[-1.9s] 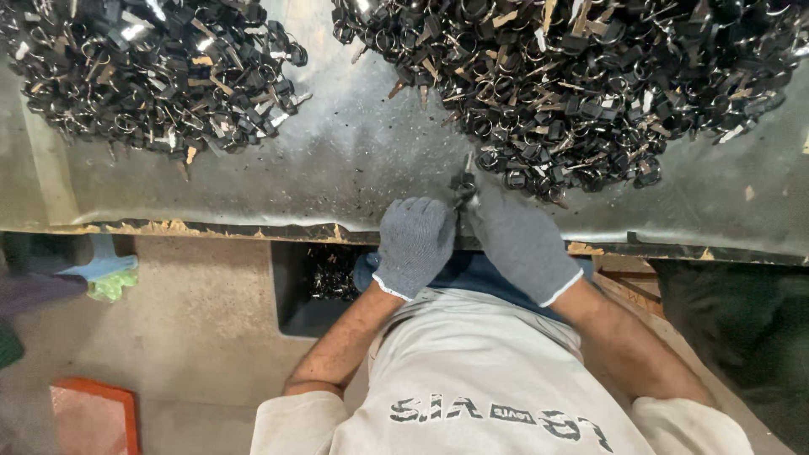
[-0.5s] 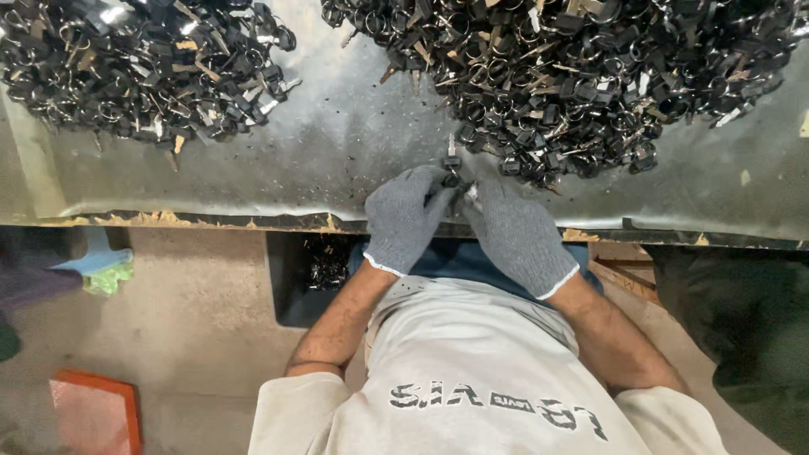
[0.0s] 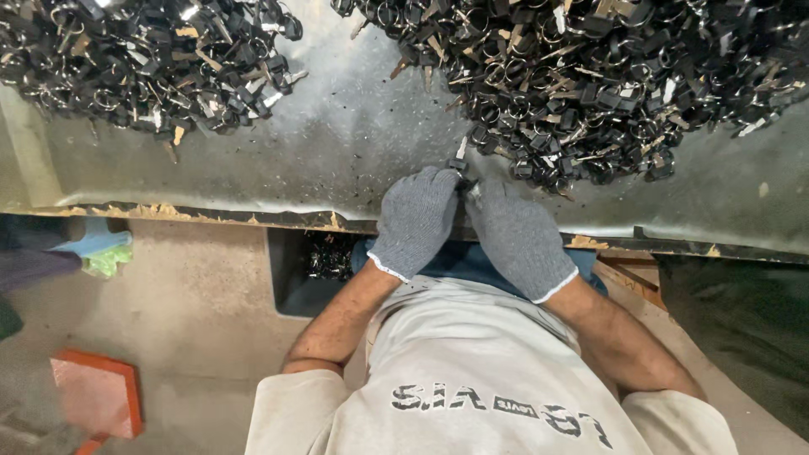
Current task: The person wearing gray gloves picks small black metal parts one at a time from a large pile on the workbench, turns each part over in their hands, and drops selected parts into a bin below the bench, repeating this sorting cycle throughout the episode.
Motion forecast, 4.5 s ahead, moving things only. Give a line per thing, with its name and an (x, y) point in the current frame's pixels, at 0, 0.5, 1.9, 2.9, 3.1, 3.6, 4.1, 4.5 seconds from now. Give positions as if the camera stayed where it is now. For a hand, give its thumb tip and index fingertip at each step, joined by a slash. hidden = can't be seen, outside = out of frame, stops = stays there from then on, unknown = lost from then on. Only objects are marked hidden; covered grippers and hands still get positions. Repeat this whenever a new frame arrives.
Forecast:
pair of black-headed keys on a ring: (459, 171) (475, 160) (463, 191) (465, 185) (422, 162) (237, 153) stops
pair of black-headed keys on a ring: hidden hidden hidden hidden hidden (490, 169) (472, 167) (459, 163)
small metal trimming tool: (473, 191) (472, 193) (473, 194) (478, 195) (479, 195) (472, 212) (477, 182) (475, 179)
left hand: (453, 193)/(454, 181) (453, 189)/(453, 147) (455, 202)/(443, 202) (455, 208)/(443, 208) (428, 183)/(417, 182) (482, 178)/(483, 160) (448, 193)/(450, 175) (451, 194)/(448, 183)
right hand: (473, 206)/(481, 157) (484, 199)/(499, 163) (488, 205)/(503, 172) (482, 200)/(486, 150) (474, 209)/(490, 168) (481, 231)/(491, 200) (472, 203)/(489, 175) (475, 194)/(496, 150)

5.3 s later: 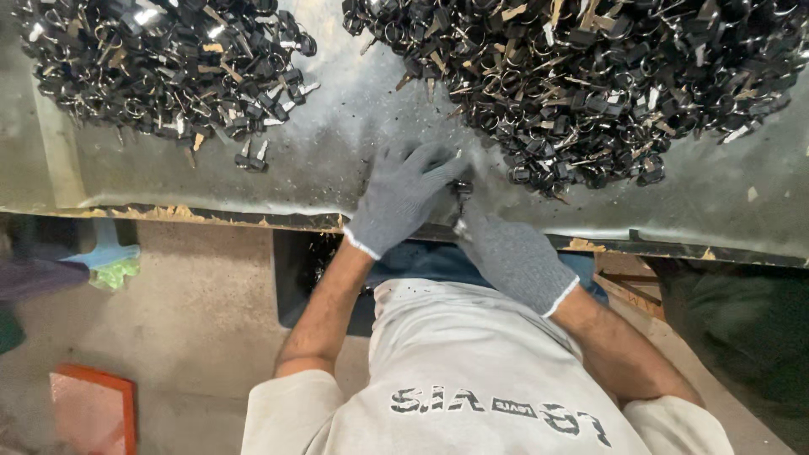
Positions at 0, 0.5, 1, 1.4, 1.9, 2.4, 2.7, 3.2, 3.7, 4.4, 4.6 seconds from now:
pair of black-headed keys on a ring: (461, 187) (453, 172) (459, 174) (462, 169) (466, 163) (463, 195) (462, 194) (460, 177) (454, 186) (465, 192) (463, 197)
small metal trimming tool: (460, 225) (470, 193) (472, 189) (470, 180) (462, 191) (466, 203) (468, 211) (504, 190) (474, 196) (480, 205) (484, 209)
left hand: (440, 188)/(457, 163) (450, 195)/(441, 180) (449, 196)/(448, 182) (447, 197)/(448, 174) (446, 199)/(455, 169) (442, 199)/(444, 177) (447, 204)/(447, 178) (452, 202)/(450, 185) (453, 206)/(449, 198) (446, 213)/(447, 195) (442, 206)/(442, 190)
right hand: (464, 242)/(469, 214) (465, 208)/(482, 158) (477, 211)/(485, 165) (469, 201)/(481, 168) (463, 208)/(478, 187) (479, 210)/(497, 176) (477, 225)/(487, 216) (495, 208)/(517, 202) (471, 215)/(482, 176) (480, 214)/(494, 177) (481, 226)/(493, 176)

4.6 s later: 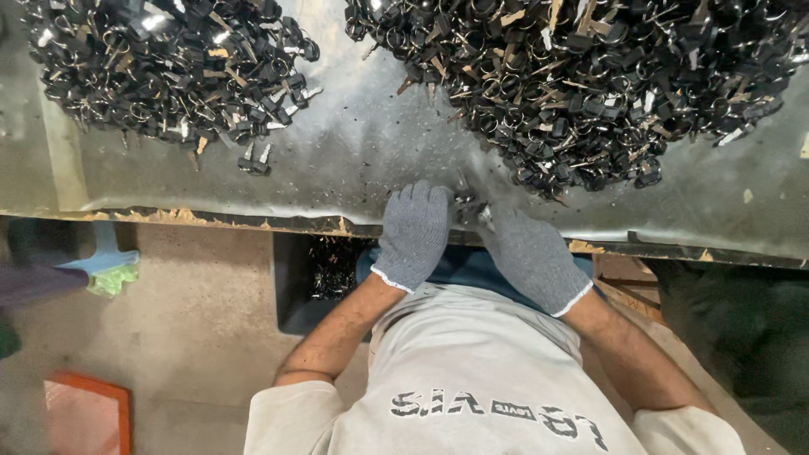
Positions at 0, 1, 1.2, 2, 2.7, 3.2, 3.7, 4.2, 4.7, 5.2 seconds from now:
pair of black-headed keys on a ring: (463, 201) (453, 186) (458, 191) hidden hidden hidden hidden hidden hidden hidden
small metal trimming tool: (484, 212) (482, 200) (481, 197) (481, 206) (480, 208) (472, 196) (476, 195) (471, 196) (467, 197) (472, 213)
left hand: (443, 210)/(442, 194) (446, 216)/(456, 190) (448, 216)/(447, 178) (449, 130)/(438, 115) (456, 201)/(455, 174) (452, 202)/(452, 185) (455, 200)/(452, 177) (448, 201)/(449, 166) (450, 202)/(459, 176) (450, 206)/(449, 191)
right hand: (481, 229)/(493, 180) (466, 223)/(474, 212) (475, 215)/(490, 175) (478, 226)/(494, 176) (478, 220)/(491, 177) (467, 214)/(482, 196) (478, 206)/(492, 191) (481, 207)/(497, 163) (465, 213)/(478, 196) (486, 215)/(494, 199)

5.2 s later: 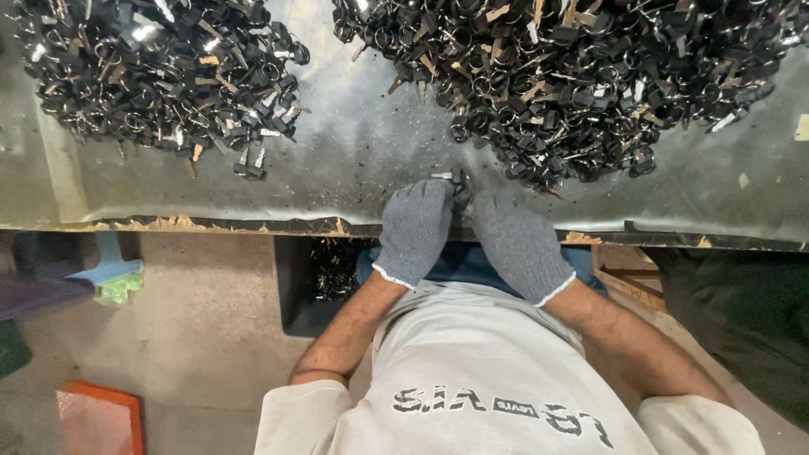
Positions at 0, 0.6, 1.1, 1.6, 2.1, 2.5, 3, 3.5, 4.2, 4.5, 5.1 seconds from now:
pair of black-headed keys on a ring: (458, 185) (457, 177) (462, 175) (457, 182) (463, 184) (461, 183) (460, 181) (290, 137) stops
pair of black-headed keys on a ring: (459, 130) (459, 130) (459, 130) (459, 130) (459, 130) (459, 130) (459, 130) (461, 131) (481, 195) (461, 179) (466, 168)
small metal trimming tool: (469, 209) (480, 207) (486, 201) (480, 192) (484, 181) (476, 182) (469, 192) (464, 194) (466, 196) (467, 197) (464, 188)
left hand: (447, 203)/(445, 187) (443, 196)/(426, 152) (449, 194)/(440, 172) (446, 204)/(446, 188) (447, 200)/(448, 188) (442, 202)/(444, 189) (446, 199)/(444, 188) (469, 142)/(452, 119) (465, 199)/(466, 182) (446, 194)/(438, 167) (445, 199)/(449, 183)
right hand: (483, 210)/(490, 194) (473, 219)/(483, 164) (482, 214)/(496, 186) (474, 208)/(485, 165) (479, 189)/(497, 183) (467, 203)/(477, 166) (468, 201)/(482, 178) (468, 211)/(479, 192) (471, 237)/(472, 217) (466, 212)/(480, 184) (475, 198)/(483, 191)

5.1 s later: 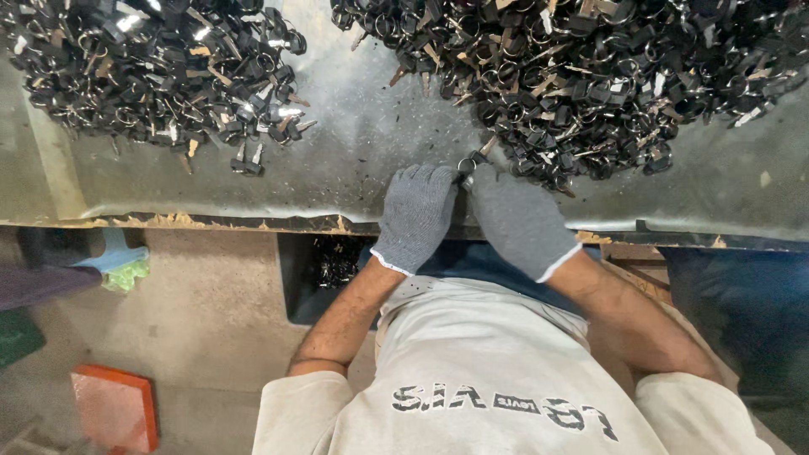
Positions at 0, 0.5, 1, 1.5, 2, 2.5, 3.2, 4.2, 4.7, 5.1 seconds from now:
pair of black-headed keys on a ring: (471, 161) (455, 162) (458, 164) (468, 161) (466, 162) (469, 162) (464, 159) (465, 176) (467, 189) (466, 178)
small metal trimming tool: (469, 181) (479, 182) (471, 203) (479, 195) (468, 183) (473, 179) (478, 174) hidden hidden hidden
left hand: (449, 192)/(454, 176) (450, 191)/(446, 151) (444, 182)/(451, 140) (453, 185)/(439, 150) (447, 188)/(447, 176) (448, 191)/(452, 176) (448, 190)/(452, 159) (449, 198)/(454, 179) (453, 200)/(445, 198) (454, 208)/(447, 204)
right hand: (480, 191)/(489, 184) (482, 200)/(493, 161) (467, 215)/(482, 186) (471, 207)/(492, 172) (468, 198)/(483, 174) (483, 184)/(497, 173) (468, 190)/(479, 159) (489, 186)/(501, 165) (488, 215)/(495, 203) (477, 213)/(490, 175)

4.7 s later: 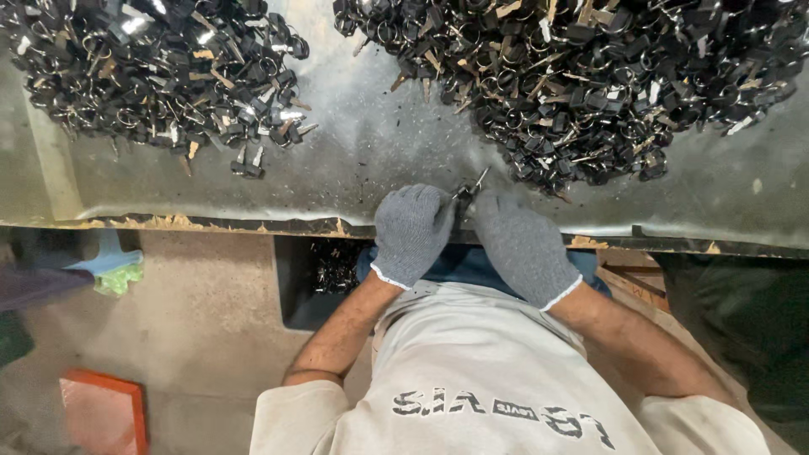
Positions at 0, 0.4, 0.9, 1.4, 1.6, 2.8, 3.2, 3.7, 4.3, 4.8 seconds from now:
pair of black-headed keys on a ring: (465, 195) (465, 183) (307, 129) hidden hidden hidden hidden hidden hidden hidden
pair of black-headed keys on a ring: hidden hidden hidden (488, 184) (466, 172) (461, 187) (471, 186) (460, 178) (465, 173) (462, 171)
left hand: (451, 205)/(444, 203) (452, 213)/(446, 209) (409, 166)/(396, 162) (472, 197)/(478, 178) (453, 194)/(445, 163) (450, 207)/(442, 153) (459, 183)/(468, 158) (447, 200)/(447, 185) (453, 200)/(459, 178) (450, 196)/(450, 185)
right hand: (486, 220)/(493, 208) (475, 218)/(489, 180) (471, 206)/(481, 150) (493, 209)/(503, 193) (474, 209)/(488, 177) (478, 217)/(485, 202) (476, 220)/(489, 209) (463, 206)/(476, 181) (482, 196)/(487, 190) (484, 189)/(489, 153)

